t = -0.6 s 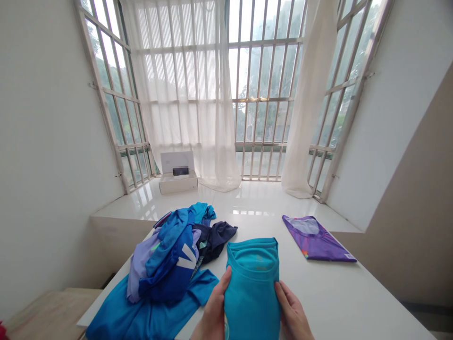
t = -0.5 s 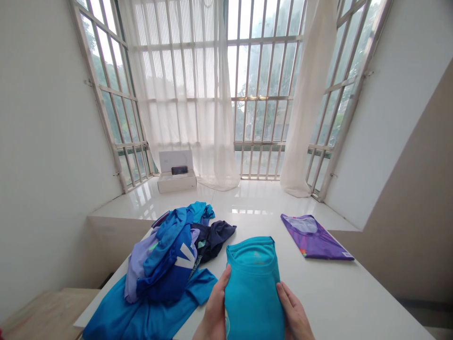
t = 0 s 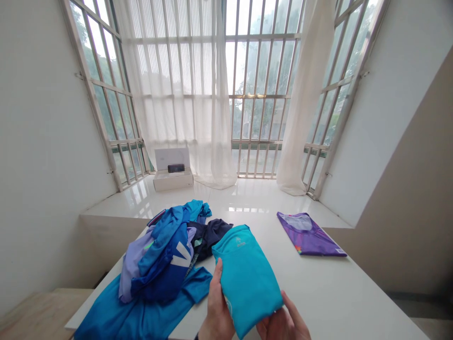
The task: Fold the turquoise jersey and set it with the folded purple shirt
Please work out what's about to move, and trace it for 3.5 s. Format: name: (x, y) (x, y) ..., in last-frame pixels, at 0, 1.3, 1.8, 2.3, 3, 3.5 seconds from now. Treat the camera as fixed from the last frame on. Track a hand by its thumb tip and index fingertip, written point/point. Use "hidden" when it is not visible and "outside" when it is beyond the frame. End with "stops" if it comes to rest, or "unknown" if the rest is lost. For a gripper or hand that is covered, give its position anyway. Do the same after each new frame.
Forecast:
turquoise jersey: (247, 278) (272, 235) (305, 209) (309, 219) (315, 233) (317, 234)
left hand: (218, 269)/(227, 260) (251, 235)/(265, 245) (258, 249)/(267, 262) (258, 252)/(266, 264) (262, 254)/(266, 266) (265, 258)/(268, 269)
right hand: (278, 287)/(262, 285) (283, 234)/(281, 229) (311, 211)/(308, 206) unknown

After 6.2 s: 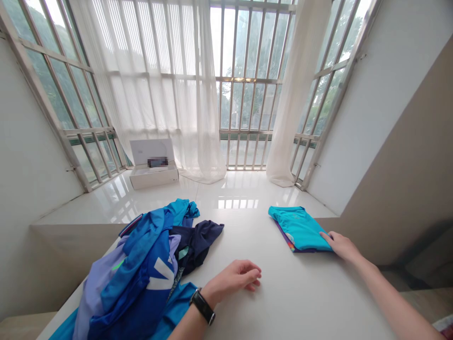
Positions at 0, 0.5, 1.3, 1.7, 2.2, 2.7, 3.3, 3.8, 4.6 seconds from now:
turquoise jersey: (300, 228) (296, 231) (309, 229) (300, 230) (282, 238) (251, 279) stops
folded purple shirt: (289, 241) (289, 241) (289, 241) (285, 238) (271, 262) (219, 297) (221, 302) stops
left hand: (262, 272)/(262, 276) (263, 274)/(262, 276) (263, 277)/(262, 278) (263, 276)/(262, 277) (258, 268)/(255, 265) (228, 246)/(223, 244) (223, 237)/(216, 247) (225, 238)/(224, 240) (223, 235)/(217, 247)
right hand: (320, 232)/(327, 243) (287, 214)/(289, 214) (278, 211)/(278, 207) (285, 215)/(298, 211) (279, 239)/(294, 232) (258, 246)/(264, 248) (254, 237)/(254, 238) (257, 237)/(254, 239) (257, 235)/(256, 242)

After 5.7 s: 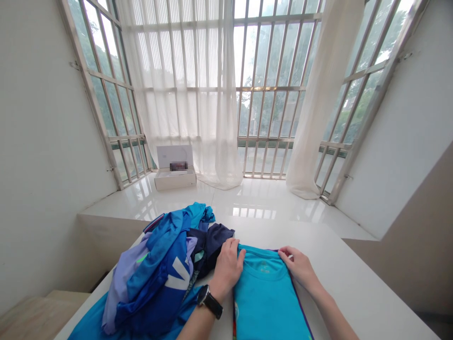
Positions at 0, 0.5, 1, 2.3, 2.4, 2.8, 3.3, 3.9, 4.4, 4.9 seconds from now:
turquoise jersey: (266, 295) (272, 295) (275, 290) (330, 252) (331, 251) (330, 248) (330, 245) (330, 244) (335, 247) (335, 247)
folded purple shirt: (235, 315) (235, 322) (245, 323) (320, 270) (321, 268) (320, 265) (319, 259) stops
dark navy shirt: (211, 242) (211, 242) (211, 242) (211, 242) (211, 242) (211, 242) (211, 242) (211, 242) (207, 245) (216, 250)
left hand: (243, 250)/(241, 241) (268, 285)/(262, 256) (248, 251)/(249, 239) (257, 264)/(254, 249) (258, 265)/(254, 249) (259, 268)/(255, 252) (262, 271)/(259, 254) (261, 272)/(259, 256) (218, 253)/(224, 236) (234, 260)/(245, 249)
right hand: (278, 251)/(278, 255) (282, 249)/(279, 251) (250, 300)/(264, 273) (323, 262)/(343, 254) (325, 259)/(344, 252) (329, 261)/(354, 258) (327, 259)/(353, 256) (326, 256)/(349, 253) (335, 259)/(347, 247) (252, 272)/(253, 244)

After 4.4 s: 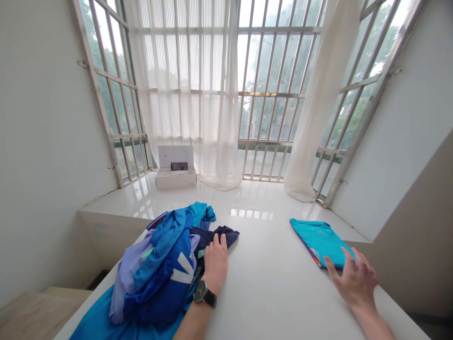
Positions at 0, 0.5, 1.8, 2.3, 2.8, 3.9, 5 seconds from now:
dark navy shirt: (211, 241) (220, 246) (237, 259) (259, 254) (265, 254) (267, 257) (267, 287)
heap of blue and lavender shirts: (161, 262) (161, 262) (163, 260) (167, 273) (168, 269) (168, 264) (168, 264)
left hand: (220, 251)/(225, 235) (236, 256)/(246, 246) (190, 251)/(197, 233) (179, 233)/(182, 227) (183, 243)/(189, 235) (250, 235)/(254, 236) (268, 278)/(264, 250)
right hand: (330, 258)/(341, 247) (252, 268)/(253, 242) (262, 251)/(257, 248) (304, 236)/(293, 227) (324, 240)/(312, 227) unknown

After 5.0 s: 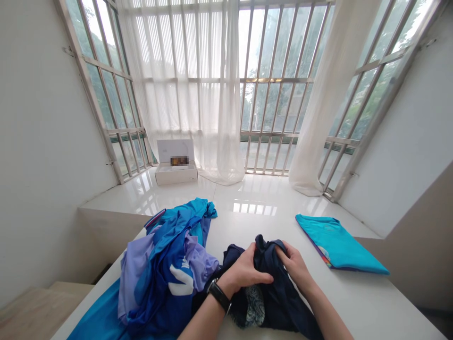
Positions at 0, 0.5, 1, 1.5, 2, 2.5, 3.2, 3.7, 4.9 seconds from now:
left hand: (273, 281)/(268, 250) (271, 271)/(271, 251) (275, 266)/(271, 251) (274, 263)/(271, 250) (274, 263)/(271, 250) (274, 263)/(271, 250) (274, 263)/(271, 250) (274, 262)/(271, 250) (270, 255)/(270, 248)
right hand: (272, 246)/(271, 249) (272, 245)/(271, 249) (270, 248)/(270, 249) (268, 252)/(270, 248) (269, 253)/(269, 246) (268, 252)/(268, 245) (269, 251)/(267, 245) (269, 252)/(267, 245) (268, 256)/(267, 245)

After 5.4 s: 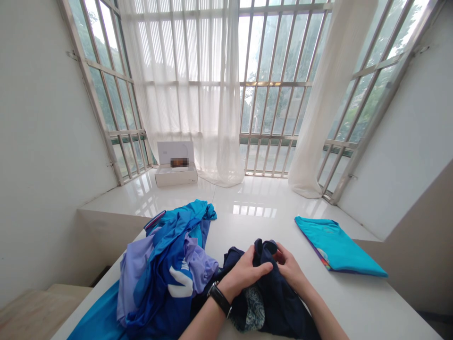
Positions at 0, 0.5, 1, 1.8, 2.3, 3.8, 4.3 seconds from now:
dark navy shirt: (271, 293) (271, 294) (270, 294) (270, 284) (268, 272) (268, 312) (312, 338)
left hand: (272, 266)/(269, 251) (272, 265)/(267, 249) (260, 266)/(264, 251) (256, 255)/(258, 238) (246, 245)/(245, 233) (183, 217)/(185, 225) (162, 211)/(167, 218)
right hand: (265, 261)/(266, 250) (264, 263)/(262, 250) (263, 258)/(258, 251) (267, 259)/(262, 257) (293, 243)/(290, 236) unknown

